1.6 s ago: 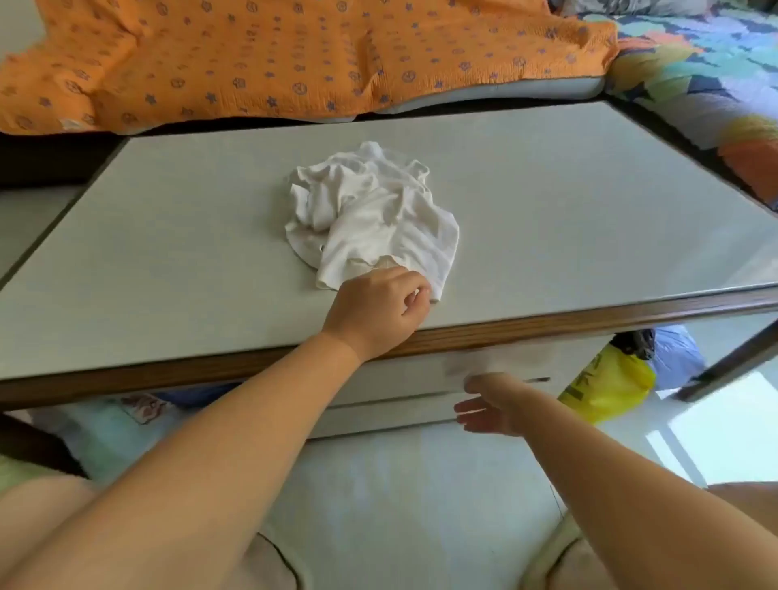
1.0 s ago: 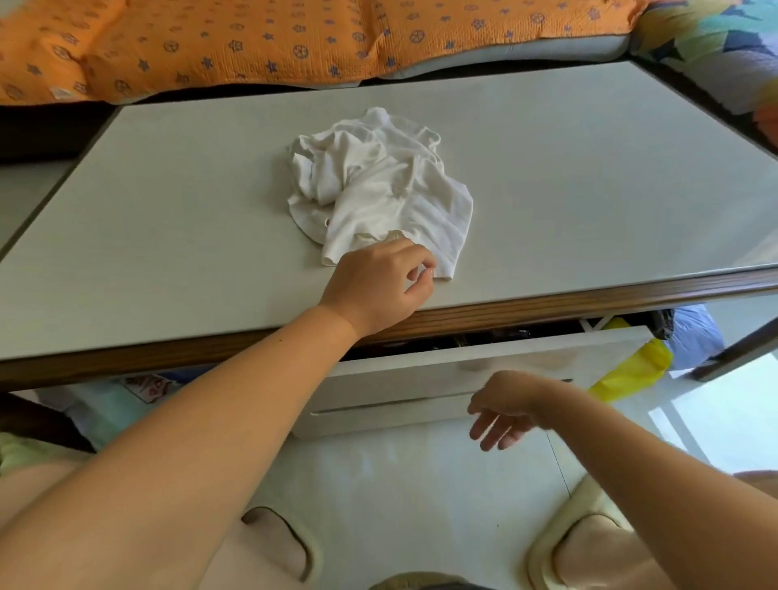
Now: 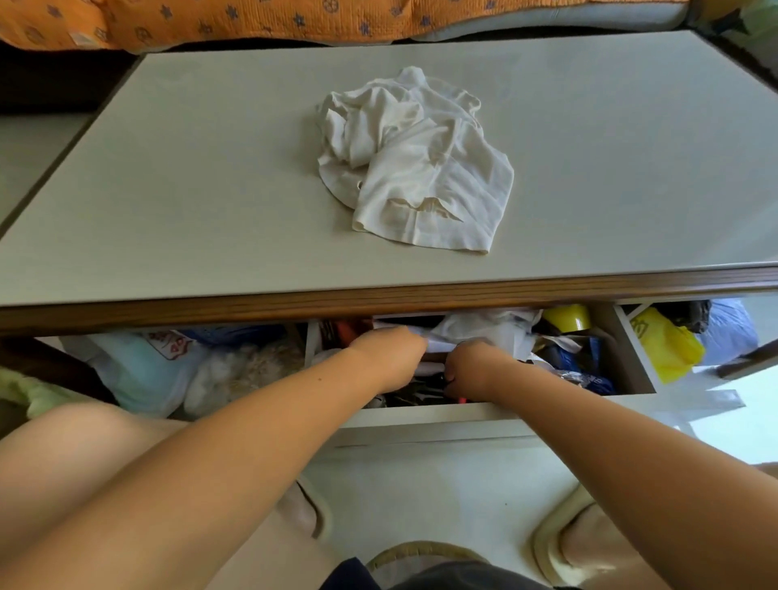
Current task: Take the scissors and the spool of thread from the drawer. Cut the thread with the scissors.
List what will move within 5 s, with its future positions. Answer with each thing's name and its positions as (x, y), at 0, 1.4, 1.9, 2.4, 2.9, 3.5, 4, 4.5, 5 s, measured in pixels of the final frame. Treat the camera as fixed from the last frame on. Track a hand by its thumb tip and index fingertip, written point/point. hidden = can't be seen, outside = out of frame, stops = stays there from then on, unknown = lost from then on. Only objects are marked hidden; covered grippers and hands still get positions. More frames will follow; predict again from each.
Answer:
white drawer: (486, 408) (486, 408) (486, 408) (478, 389) (477, 373) (455, 353) stops
black-handled scissors: hidden (497, 326) (485, 187) (477, 187) stops
spool of white thread: hidden (470, 289) (426, 182) (427, 178) (429, 199) (462, 182) (439, 155) (436, 150) (442, 159)
left hand: (414, 359)/(423, 355) (484, 292)/(473, 295) (432, 192)/(427, 193) (436, 184)/(425, 189) (444, 200)/(430, 207) (468, 196)/(456, 183) (444, 169)/(433, 160) (438, 156)/(432, 150) (450, 169)/(445, 153)
right hand: (448, 384)/(459, 390) (526, 342)/(543, 336) (494, 205)/(512, 208) (429, 423)/(385, 310) (417, 367)/(401, 322) (481, 142)/(478, 154) (464, 127)/(456, 140) (488, 140)/(486, 152) (470, 133)/(464, 138)

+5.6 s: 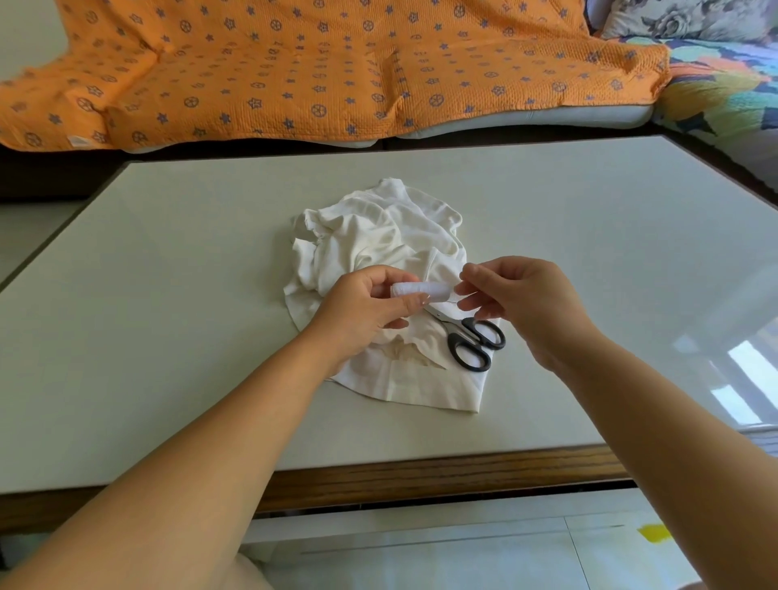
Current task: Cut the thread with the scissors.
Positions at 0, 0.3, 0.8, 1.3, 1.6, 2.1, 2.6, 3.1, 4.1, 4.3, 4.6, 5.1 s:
spool of white thread: (419, 291) (421, 290) (428, 288) (428, 275) (429, 273) (416, 287) (419, 282) (421, 283) (418, 282) (416, 282) (424, 285) (426, 289)
left hand: (423, 298)/(420, 287) (425, 295)/(420, 288) (420, 283)/(429, 284) (426, 284)/(418, 276) (430, 282)/(420, 273) (426, 289)/(436, 279) (423, 281)/(436, 266) (427, 282)/(435, 251) (420, 281)/(431, 255) (420, 280)/(428, 254) (432, 277)/(440, 254) (431, 272)/(444, 264)
right hand: (465, 270)/(461, 290) (454, 281)/(444, 277) (467, 272)/(460, 282) (421, 294)/(424, 294) (426, 292)/(426, 303) (445, 287)/(438, 296) (454, 277)/(444, 290) (454, 274)/(445, 288) (461, 274)/(451, 288) (472, 267)/(463, 273) (436, 283)/(429, 268) (455, 269)/(450, 278)

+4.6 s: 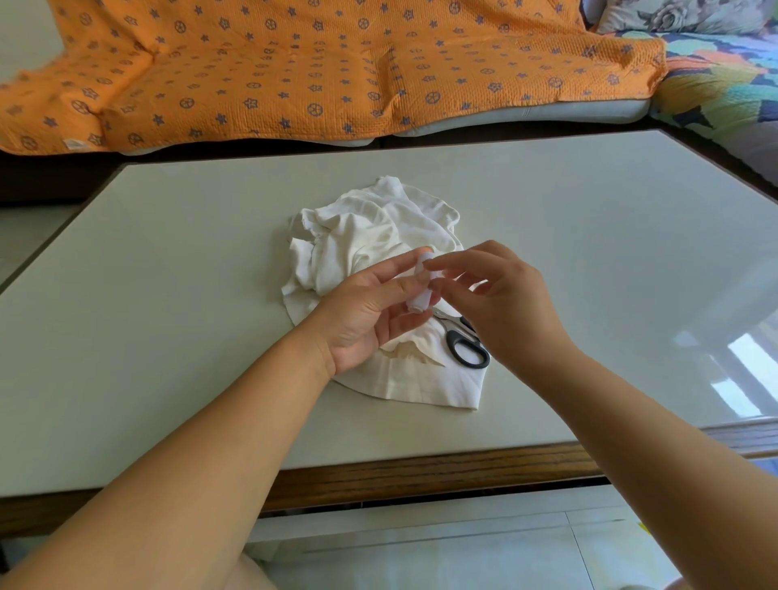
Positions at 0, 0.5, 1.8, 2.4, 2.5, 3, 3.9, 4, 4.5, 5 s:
spool of white thread: (422, 282) (423, 286) (366, 276) (371, 294) (380, 295) (358, 296) (377, 299) (365, 296) (364, 304) (374, 301)
left hand: (429, 274)/(437, 251) (428, 270)/(441, 261) (374, 245)/(388, 268) (401, 264)/(388, 284) (411, 266)/(402, 286) (385, 258)/(373, 274) (405, 264)/(396, 278) (395, 260)/(385, 275) (403, 263)/(391, 278) (410, 263)/(396, 276)
right hand: (433, 281)/(426, 266) (452, 266)/(447, 276) (552, 266)/(549, 253) (488, 266)/(465, 224) (438, 312)/(407, 262) (511, 275)/(495, 284) (458, 295)/(449, 307) (485, 281)/(473, 294) (524, 283)/(520, 229) (464, 299)/(447, 312)

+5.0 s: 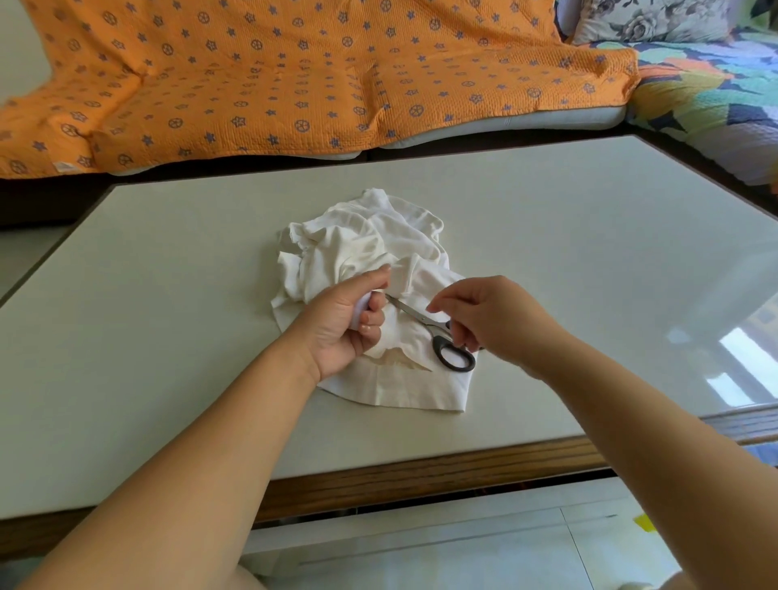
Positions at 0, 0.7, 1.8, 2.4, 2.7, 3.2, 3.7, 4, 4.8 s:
spool of white thread: (360, 310) (339, 308) hidden (335, 296) (353, 307) (377, 308) (399, 314) (399, 317) (393, 312)
length of white thread: hidden (502, 295) (485, 293) (497, 302) (505, 314) (503, 306) (502, 299) (504, 300) hidden
left hand: (393, 272)/(380, 285) (365, 265)/(351, 288) (340, 267)/(322, 279) (356, 265)/(339, 286) (370, 276)/(379, 292) (389, 290)/(397, 286) (414, 314)/(416, 303) (406, 311)/(411, 309) (408, 307)/(411, 312)
right hand: (446, 305)/(431, 318) (547, 301)/(518, 305) (482, 279)/(469, 287) (512, 291)/(491, 300) (507, 282)/(503, 262) (444, 308)/(437, 310) (423, 311)/(424, 310) (424, 315)/(430, 322) (443, 290)/(441, 299)

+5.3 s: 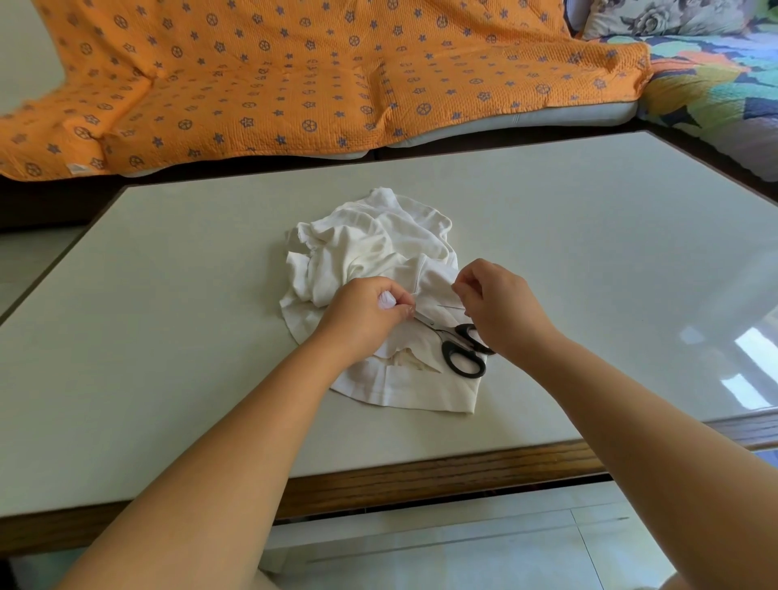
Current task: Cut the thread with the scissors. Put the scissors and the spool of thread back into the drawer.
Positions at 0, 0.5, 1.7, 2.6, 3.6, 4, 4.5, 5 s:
white drawer: (450, 519) (450, 519) (450, 519) (473, 546) outside outside outside (480, 584)
black-handled scissors: (450, 335) (450, 335) (430, 353) (432, 447) outside hidden hidden hidden
spool of white thread: (387, 300) (375, 296) hidden hidden outside (412, 585) (410, 561) (408, 536)
left hand: (409, 306)/(412, 308) (394, 294)/(400, 286) (438, 308)/(445, 334) (453, 412)/(461, 444) outside/(448, 561) (337, 570)/(362, 572) (343, 551)/(383, 544) (392, 478)/(392, 494)
right hand: (462, 279)/(460, 288) (483, 269)/(472, 267) (453, 380)/(453, 352) (498, 556)/(445, 521) (461, 560)/(474, 565) outside outside outside/(409, 490)

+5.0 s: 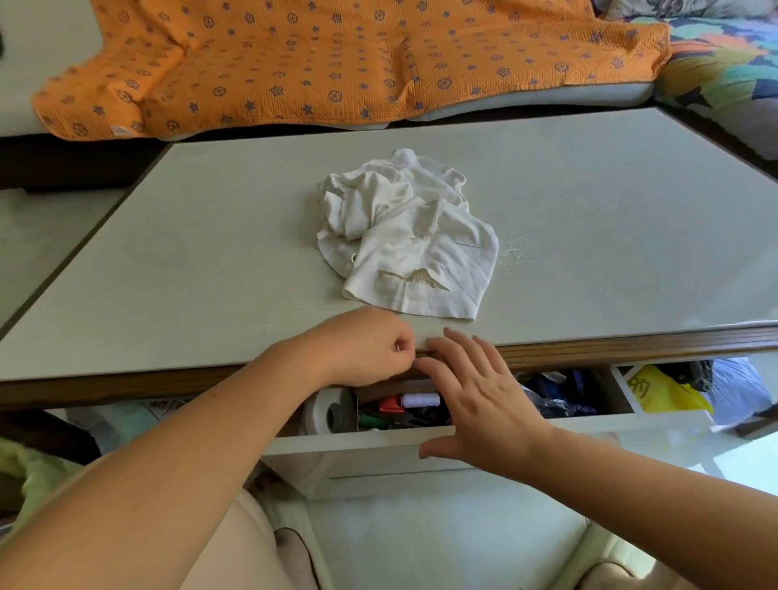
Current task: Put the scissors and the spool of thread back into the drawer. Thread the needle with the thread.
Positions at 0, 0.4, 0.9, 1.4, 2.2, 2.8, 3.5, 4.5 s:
white drawer: (474, 435) (474, 413) (480, 385) stops
length of white thread: (514, 253) (514, 253) (514, 253) (497, 258) (538, 232) (563, 223) (554, 248) (529, 237)
left hand: (411, 350)/(410, 364) (431, 281)/(434, 285) (467, 238)/(458, 251) (467, 237)/(468, 247) (523, 224)/(529, 193) (482, 205)/(495, 220) (513, 222)/(513, 218) (511, 225)/(516, 240)
right hand: (420, 464)/(422, 370) (423, 418)/(426, 361) (545, 240)/(538, 243) (484, 246)/(496, 247) (520, 204)/(517, 218) (566, 204)/(563, 207) (551, 217)/(545, 224) (551, 211)/(536, 186)

